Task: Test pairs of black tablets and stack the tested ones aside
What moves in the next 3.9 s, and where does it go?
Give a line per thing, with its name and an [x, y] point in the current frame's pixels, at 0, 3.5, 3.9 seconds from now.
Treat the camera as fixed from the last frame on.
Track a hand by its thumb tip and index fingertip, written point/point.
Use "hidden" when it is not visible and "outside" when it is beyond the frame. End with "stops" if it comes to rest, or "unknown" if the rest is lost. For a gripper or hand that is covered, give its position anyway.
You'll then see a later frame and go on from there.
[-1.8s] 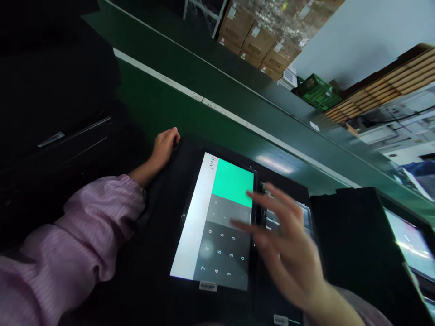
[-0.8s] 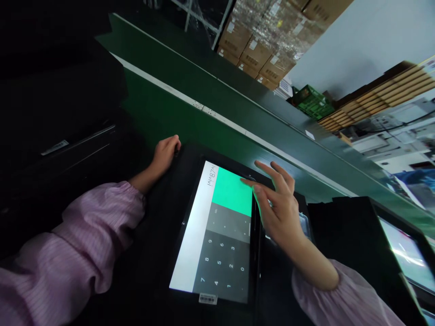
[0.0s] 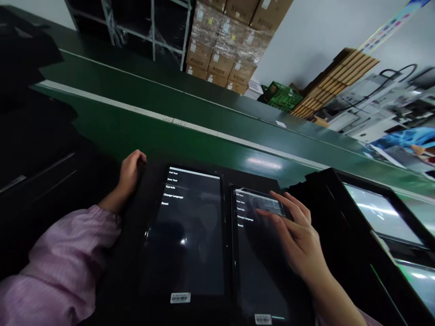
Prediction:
left hand: [138, 152]/[145, 161] [166, 197]/[167, 165] [182, 200]/[168, 163]

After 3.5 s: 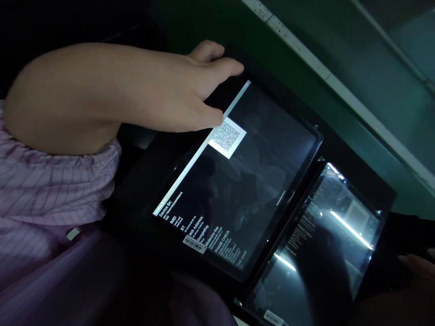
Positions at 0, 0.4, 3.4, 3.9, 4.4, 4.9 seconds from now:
left hand: [213, 110]/[233, 62] [239, 125]/[240, 52] [192, 261]/[234, 230] [222, 208]/[234, 156] unknown

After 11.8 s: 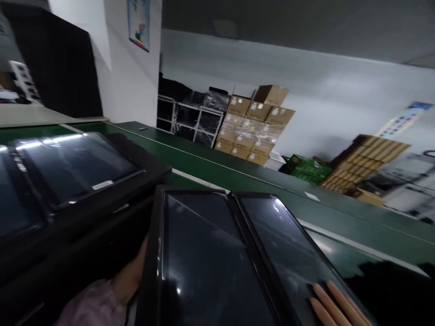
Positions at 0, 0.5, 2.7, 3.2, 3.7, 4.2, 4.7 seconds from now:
black foam tray with two tablets: [172, 246] [249, 302] [247, 300] [246, 305] [248, 301] [259, 288] [262, 283]

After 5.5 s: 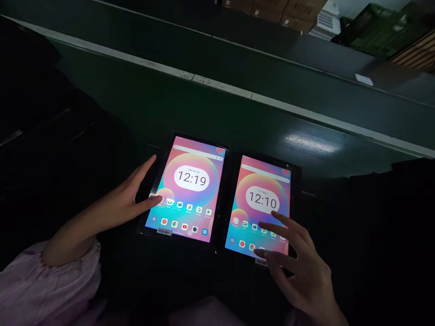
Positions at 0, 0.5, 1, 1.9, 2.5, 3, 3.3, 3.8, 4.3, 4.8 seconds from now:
left hand: [162, 195]/[152, 156] [160, 207]/[155, 160] [158, 214]/[155, 162] [159, 202]/[151, 156] [151, 165]/[151, 151] [151, 163]/[152, 151] [152, 164]/[153, 153] [152, 164]/[153, 152] [152, 165]/[153, 153] [162, 168]/[160, 154]
right hand: [268, 252]/[256, 256] [246, 252]/[233, 245] [267, 247]/[250, 246] [290, 229]/[278, 223] [286, 210]/[274, 198] [289, 207]/[278, 196] [282, 215]/[266, 208] [280, 211]/[266, 201] [286, 207]/[276, 196] [283, 203]/[268, 195]

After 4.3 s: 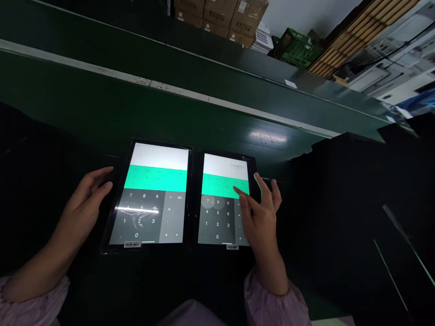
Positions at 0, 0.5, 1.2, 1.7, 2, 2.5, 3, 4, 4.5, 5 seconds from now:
black foam tray with two tablets: [193, 196] [193, 196] [193, 196] [193, 196] [193, 196] [193, 196] [193, 196] [195, 206] stops
left hand: [112, 181]/[112, 167] [123, 182]/[121, 167] [122, 196]/[123, 178] [140, 198]/[131, 174] [144, 199]/[132, 173] [135, 196]/[132, 174] [131, 190]/[133, 172] [124, 157]/[126, 144] [119, 177]/[124, 164] [122, 180]/[124, 164]
right hand: [244, 197]/[237, 189] [239, 194]/[228, 189] [189, 187]/[184, 191] [171, 204]/[161, 202] [181, 197]/[174, 197] [189, 189]/[184, 194] [222, 177]/[217, 177] [262, 178]/[259, 167] [230, 214]/[216, 215] [212, 225]/[199, 224]

